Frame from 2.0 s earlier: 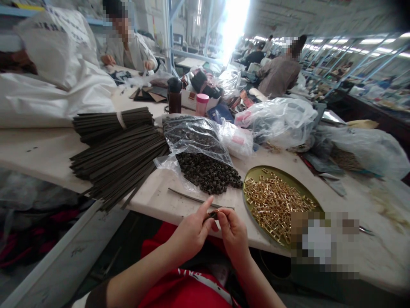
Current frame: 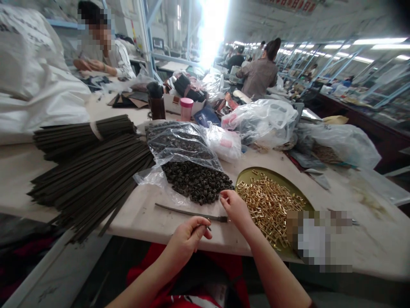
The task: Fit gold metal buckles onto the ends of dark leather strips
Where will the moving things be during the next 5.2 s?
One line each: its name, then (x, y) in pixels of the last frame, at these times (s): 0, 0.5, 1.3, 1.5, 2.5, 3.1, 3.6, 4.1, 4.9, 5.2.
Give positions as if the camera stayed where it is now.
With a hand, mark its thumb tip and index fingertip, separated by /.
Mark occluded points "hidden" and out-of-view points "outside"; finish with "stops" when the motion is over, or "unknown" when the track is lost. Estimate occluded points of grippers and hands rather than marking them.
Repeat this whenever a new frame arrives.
dark leather strip: (208, 228) (207, 222) (203, 225) (205, 220) (203, 233) (205, 240) (206, 248) (202, 251) (204, 254) (203, 254)
gold metal buckle: hidden hidden hidden hidden (209, 237) (211, 242) (214, 250) (218, 257) (210, 261) (209, 262)
small dark leather loop: (220, 196) (218, 205) (202, 230) (203, 225) hidden hidden hidden hidden hidden hidden
left hand: (206, 226)/(208, 226) (206, 221)/(208, 221) (201, 231)/(206, 234) (200, 230)/(206, 231) (201, 248)/(208, 223) (199, 252)/(206, 217) (199, 261)/(209, 221) (197, 268)/(203, 253) (200, 266)/(208, 246) (200, 265)/(204, 249)
right hand: (222, 198)/(221, 196) (218, 208)/(218, 205) (205, 231)/(199, 224) (206, 230)/(202, 227) (203, 244)/(201, 224) (207, 249)/(198, 239) (207, 259)/(209, 252) (212, 261)/(210, 264) (204, 268)/(197, 247) (206, 267)/(198, 250)

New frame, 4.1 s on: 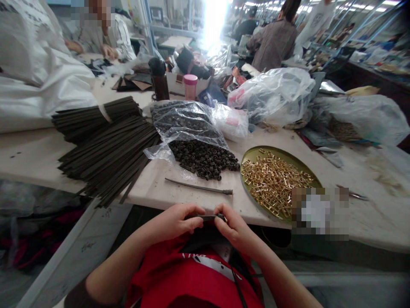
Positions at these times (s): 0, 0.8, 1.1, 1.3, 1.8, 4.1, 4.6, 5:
dark leather strip: (208, 217) (209, 219) (208, 221) (205, 219) (211, 231) hidden hidden (200, 191)
gold metal buckle: (222, 216) (214, 220) (213, 221) (209, 222) (220, 233) hidden hidden hidden
left hand: (203, 222)/(208, 214) (206, 222)/(212, 209) (206, 222)/(209, 212) (206, 226)/(203, 233) (205, 235)/(205, 239) (177, 199)/(184, 202) unknown
right hand: (216, 219)/(215, 221) (209, 224)/(203, 210) (211, 223)/(204, 212) (211, 223)/(205, 214) (221, 237)/(218, 235) unknown

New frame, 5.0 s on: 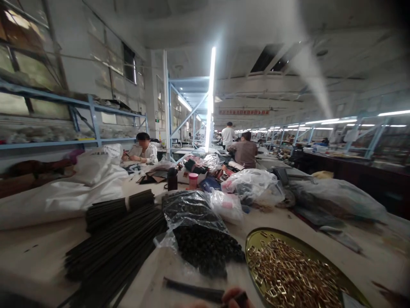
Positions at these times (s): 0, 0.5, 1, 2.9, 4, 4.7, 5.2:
dark leather strip: hidden outside outside (219, 278) (224, 286) (227, 273) (222, 281)
gold metal buckle: hidden hidden hidden hidden (259, 272) (238, 280) (227, 293)

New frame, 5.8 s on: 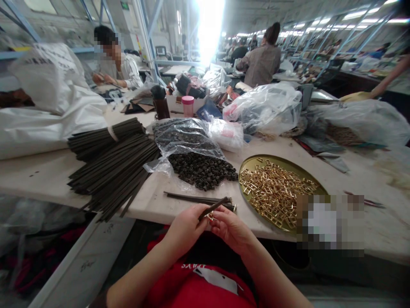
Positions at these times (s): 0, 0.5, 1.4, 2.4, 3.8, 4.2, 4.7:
dark leather strip: (211, 209) (207, 216) (210, 208) (208, 216) (208, 221) (203, 224) (202, 223)
gold metal buckle: (211, 216) (221, 211) (217, 204) (211, 214) (210, 221) stops
left hand: (207, 217)/(214, 212) (200, 223)/(197, 234) (208, 211)/(214, 215) (209, 218)/(205, 224) (208, 220)/(204, 226) (208, 223)/(205, 228) (205, 226)/(207, 226)
right hand: (212, 213)/(212, 208) (221, 210)/(220, 204) (218, 203)/(213, 197) (214, 218)/(213, 218) (215, 225)/(208, 221) (210, 233)/(209, 234) (213, 225)/(214, 230)

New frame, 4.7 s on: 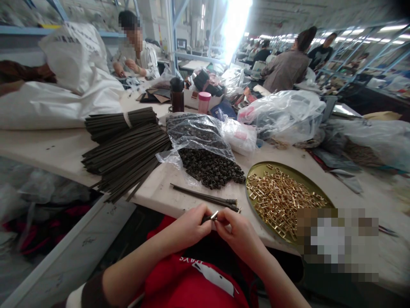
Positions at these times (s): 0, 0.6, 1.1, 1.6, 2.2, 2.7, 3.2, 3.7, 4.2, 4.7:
dark leather strip: (208, 219) (215, 214) (212, 222) (216, 210) (213, 200) (211, 197) (216, 196) (218, 199) (217, 201) (213, 202)
gold metal buckle: (214, 216) (217, 217) (219, 220) (224, 210) hidden hidden hidden hidden hidden hidden
small dark leather loop: hidden hidden hidden hidden hidden (225, 184) (222, 194) (223, 197) (221, 201) (216, 201)
left hand: (211, 222)/(213, 223) (216, 218)/(211, 225) (216, 226)/(217, 225) (214, 209)/(214, 221) (212, 201)/(216, 200) (211, 197)/(212, 197) (214, 195)/(216, 198) (214, 198)/(218, 202) (214, 200)/(217, 203) (214, 204)/(218, 203)
right hand: (219, 222)/(219, 228) (223, 218)/(221, 220) (227, 223)/(222, 221) (224, 212)/(222, 210) (228, 190)/(225, 191) (225, 187)/(225, 188) (228, 194)/(224, 197) (226, 196)/(219, 191) (221, 204)/(215, 199) (217, 204)/(217, 201)

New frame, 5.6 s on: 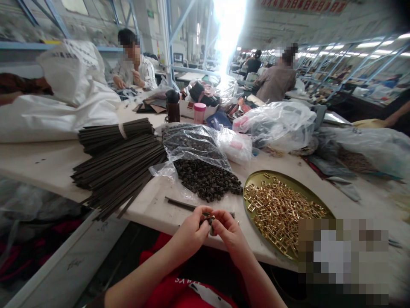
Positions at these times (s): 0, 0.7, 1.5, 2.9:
dark leather strip: (207, 219) (209, 230) (210, 243) (216, 249)
gold metal buckle: (210, 216) (215, 227) (214, 244) (218, 248)
left hand: (207, 223)/(213, 213) (209, 244)/(211, 207) (206, 238)/(211, 218) (216, 253)/(218, 224)
right hand: (214, 221)/(212, 217) (208, 236)/(206, 226) (207, 250)/(210, 235) (226, 247)/(222, 230)

